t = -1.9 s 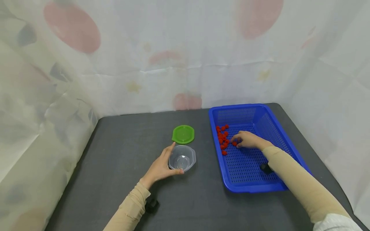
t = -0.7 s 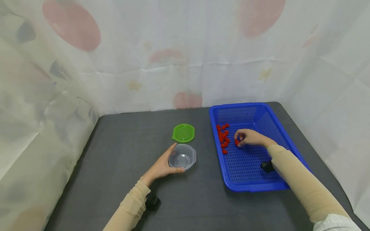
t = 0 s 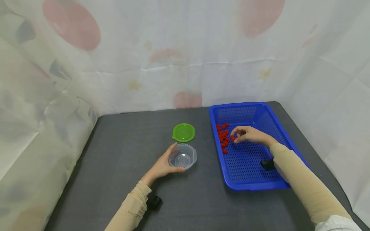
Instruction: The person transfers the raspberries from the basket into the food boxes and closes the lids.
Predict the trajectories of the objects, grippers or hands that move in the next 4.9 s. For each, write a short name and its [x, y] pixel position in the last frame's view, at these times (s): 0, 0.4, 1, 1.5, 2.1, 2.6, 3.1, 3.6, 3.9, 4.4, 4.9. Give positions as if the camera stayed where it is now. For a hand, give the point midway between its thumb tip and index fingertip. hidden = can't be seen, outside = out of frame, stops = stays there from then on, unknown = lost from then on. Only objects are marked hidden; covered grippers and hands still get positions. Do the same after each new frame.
red raspberry: [233, 138] [228, 133] [208, 129] [192, 134] [182, 143] [178, 149] [179, 150] [185, 155] stops
right hand: [229, 139] [225, 134] [205, 131] [188, 136] [177, 144] [174, 150] [174, 151] [175, 151] [175, 151] [178, 148] [184, 138]

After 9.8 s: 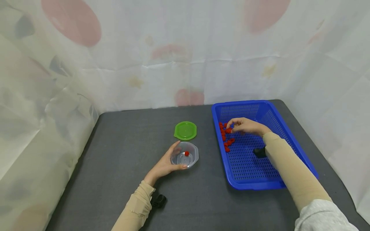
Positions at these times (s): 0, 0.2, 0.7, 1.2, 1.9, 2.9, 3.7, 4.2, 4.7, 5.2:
red raspberry: [229, 131] [228, 129] [222, 124] [210, 122] [191, 123] [181, 140] [184, 147] [185, 148] [184, 148] [180, 159]
right hand: [226, 131] [226, 129] [220, 124] [207, 123] [187, 123] [177, 140] [181, 147] stops

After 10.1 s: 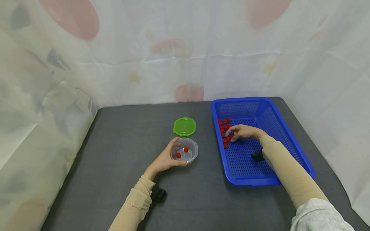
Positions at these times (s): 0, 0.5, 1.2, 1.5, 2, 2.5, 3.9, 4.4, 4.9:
red raspberry: [228, 139] [228, 139] [228, 140] [228, 140] [229, 137] [230, 131] [207, 125] [197, 125] [189, 127]
right hand: [226, 139] [225, 140] [226, 140] [226, 140] [226, 138] [227, 132] [204, 125] [194, 126] [185, 127]

